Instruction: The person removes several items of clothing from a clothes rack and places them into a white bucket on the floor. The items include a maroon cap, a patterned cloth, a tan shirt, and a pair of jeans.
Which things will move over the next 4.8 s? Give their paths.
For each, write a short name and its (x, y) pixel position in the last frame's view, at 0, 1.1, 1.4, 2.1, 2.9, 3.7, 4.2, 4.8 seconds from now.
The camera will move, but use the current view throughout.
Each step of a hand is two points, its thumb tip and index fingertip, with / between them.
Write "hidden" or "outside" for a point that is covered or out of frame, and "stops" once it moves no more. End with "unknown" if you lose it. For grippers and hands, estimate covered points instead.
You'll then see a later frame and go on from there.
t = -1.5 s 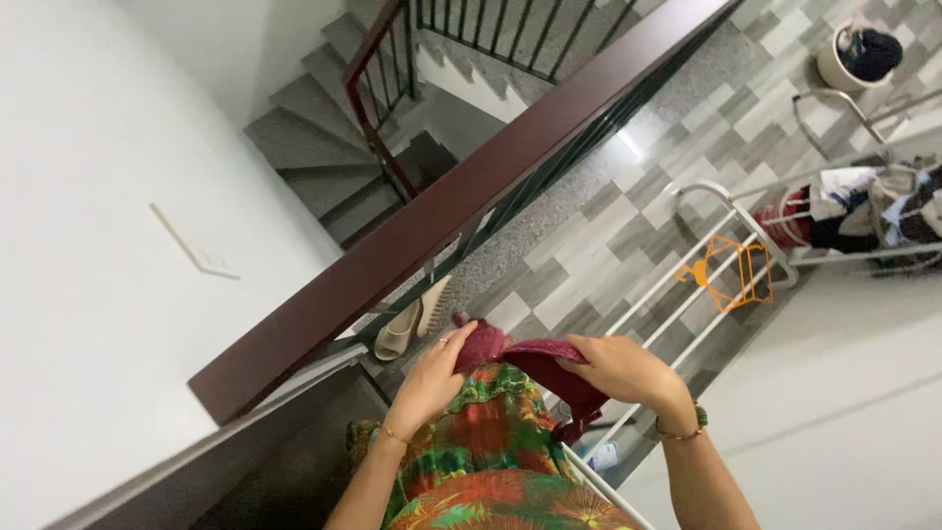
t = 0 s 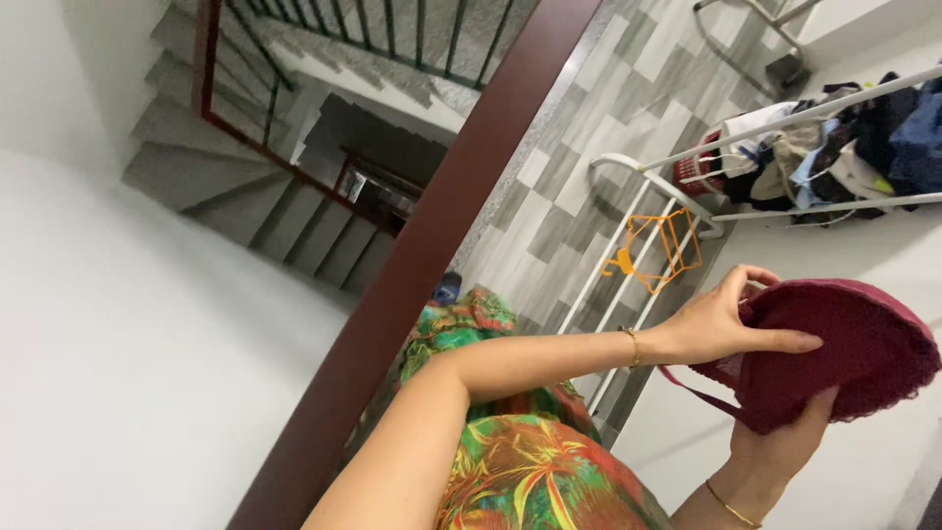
maroon bra: (824, 350) (745, 209) (750, 166) outside outside outside outside outside
left hand: (796, 348)/(775, 288) (700, 317)/(682, 291) (671, 257)/(662, 236) outside/(689, 28) outside outside outside outside
right hand: (828, 386)/(830, 348) (738, 235)/(739, 223) (743, 195)/(763, 186) (703, 58)/(730, 40) outside outside outside outside

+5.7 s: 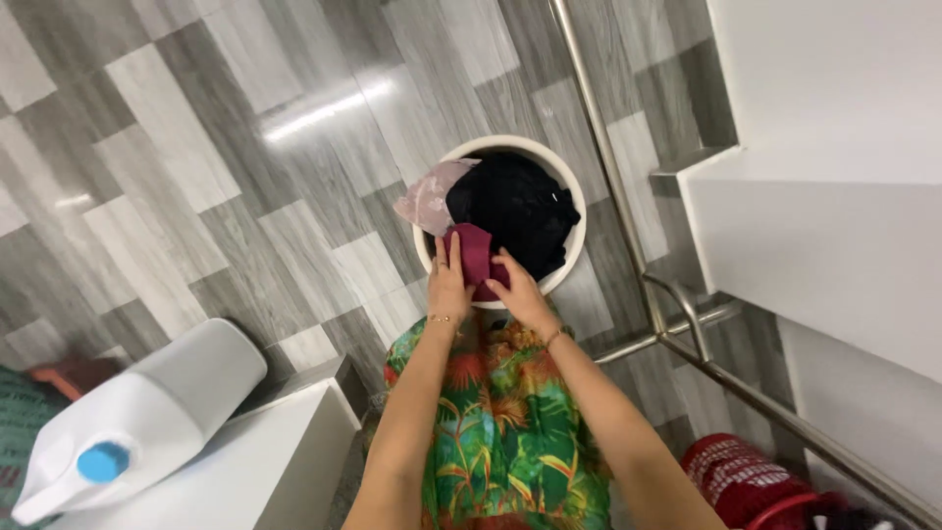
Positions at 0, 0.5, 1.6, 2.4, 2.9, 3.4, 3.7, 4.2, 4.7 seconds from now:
maroon bra: (474, 259) (512, 269) (512, 269) hidden hidden hidden hidden hidden hidden
left hand: (472, 287)/(454, 232) (515, 396)/(497, 358) outside outside outside outside outside outside outside
right hand: (487, 279)/(491, 257) (596, 398)/(598, 375) outside outside outside outside outside outside outside

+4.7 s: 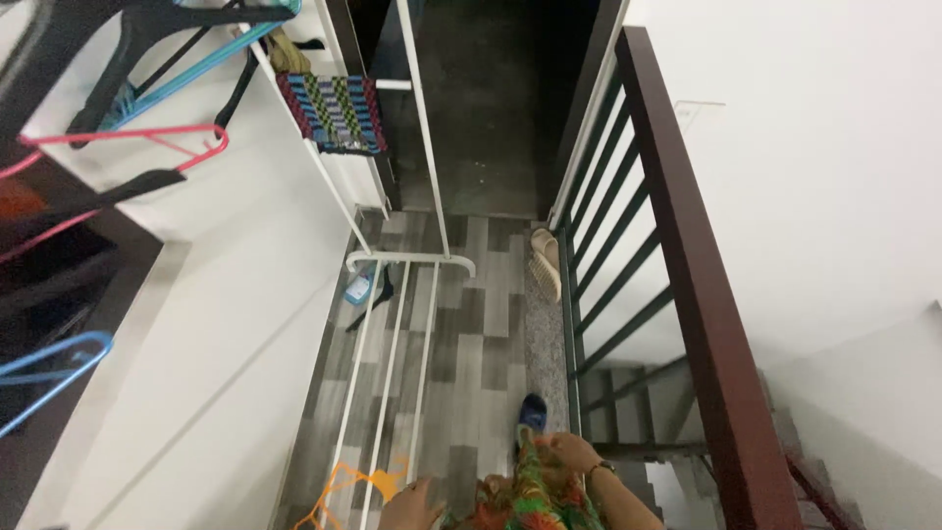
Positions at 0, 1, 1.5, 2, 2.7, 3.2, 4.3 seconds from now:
multicolored patterned cloth: (333, 113) (333, 113) (333, 113) (333, 113) (234, 52) (232, 55) (494, 270)
left hand: (442, 507)/(429, 483) (476, 387)/(471, 371) (468, 250)/(464, 243) (325, 170)/(303, 179) (230, 104)/(231, 109) (257, 140)/(240, 155) (476, 319)/(463, 367)
right hand: (550, 445)/(551, 450) (506, 343)/(500, 344) (504, 255)/(498, 254) (363, 137)/(353, 137) (287, 108)/(274, 104) (313, 116)/(286, 77) (466, 324)/(434, 344)

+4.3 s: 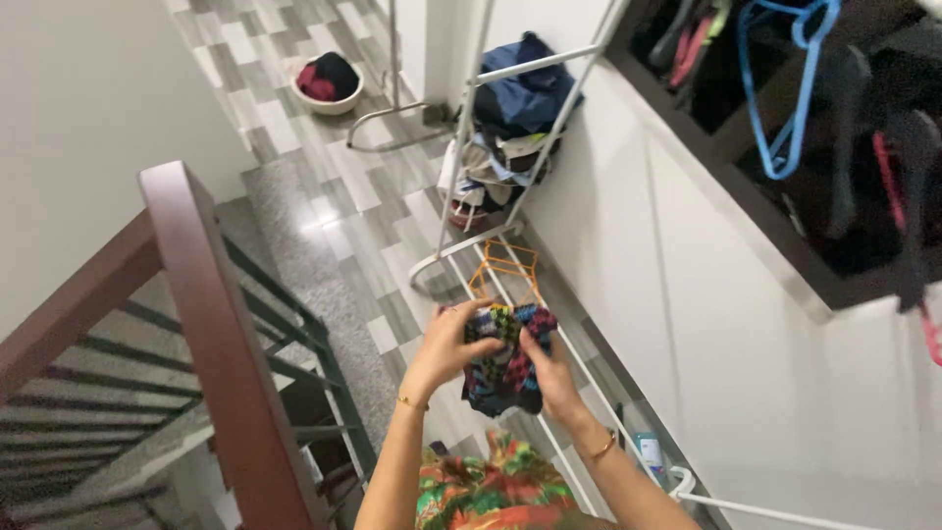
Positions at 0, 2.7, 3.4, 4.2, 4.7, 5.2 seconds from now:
multicolored patterned cloth: (508, 353) outside outside outside outside outside
left hand: (499, 347)/(490, 304) outside outside outside outside outside
right hand: (506, 331)/(523, 321) outside outside outside outside outside

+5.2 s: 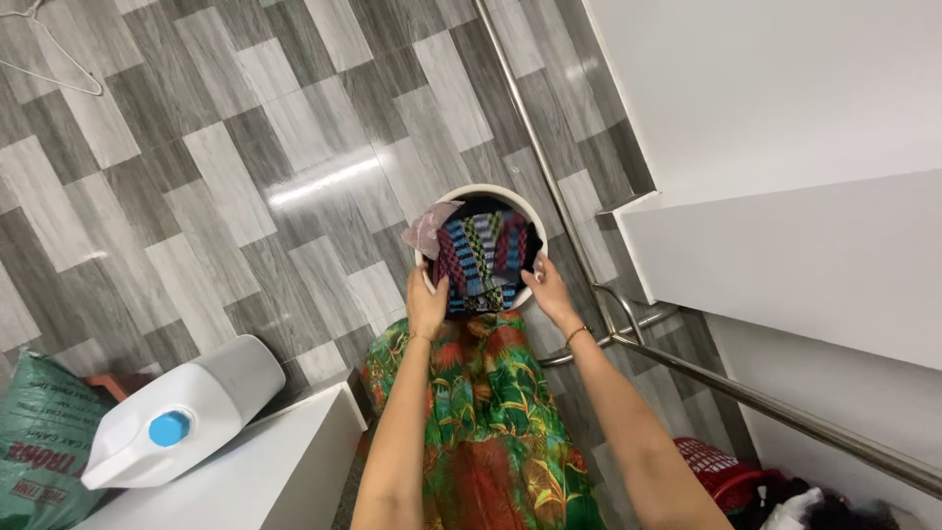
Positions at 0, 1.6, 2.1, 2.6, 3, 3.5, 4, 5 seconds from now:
multicolored patterned cloth: (481, 261) (580, 411) (580, 411) hidden hidden hidden hidden hidden
right hand: (519, 271)/(541, 255) outside outside outside outside outside outside outside

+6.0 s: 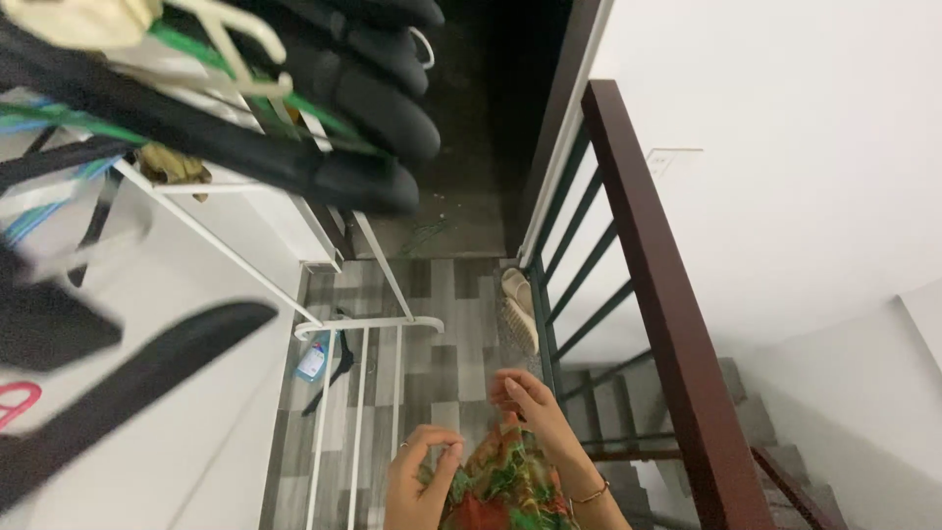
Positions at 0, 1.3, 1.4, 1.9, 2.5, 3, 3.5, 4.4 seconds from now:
mustard tan garment: (174, 165) (174, 165) (174, 165) (174, 165) (174, 165) (174, 165) (174, 165) (70, 45)
left hand: (457, 447)/(462, 450) (525, 404)/(526, 409) (523, 396)/(523, 401) (526, 388)/(528, 393) (547, 372)/(543, 366) (505, 322)/(502, 319) (438, 309)/(437, 307) (151, 270)/(99, 306)
right hand: (510, 380)/(494, 377) (501, 322)/(480, 321) (500, 321)/(481, 322) (488, 329)/(469, 334) (490, 327)/(472, 333) (448, 304)/(433, 312) (392, 291)/(378, 304) (115, 269)/(101, 272)

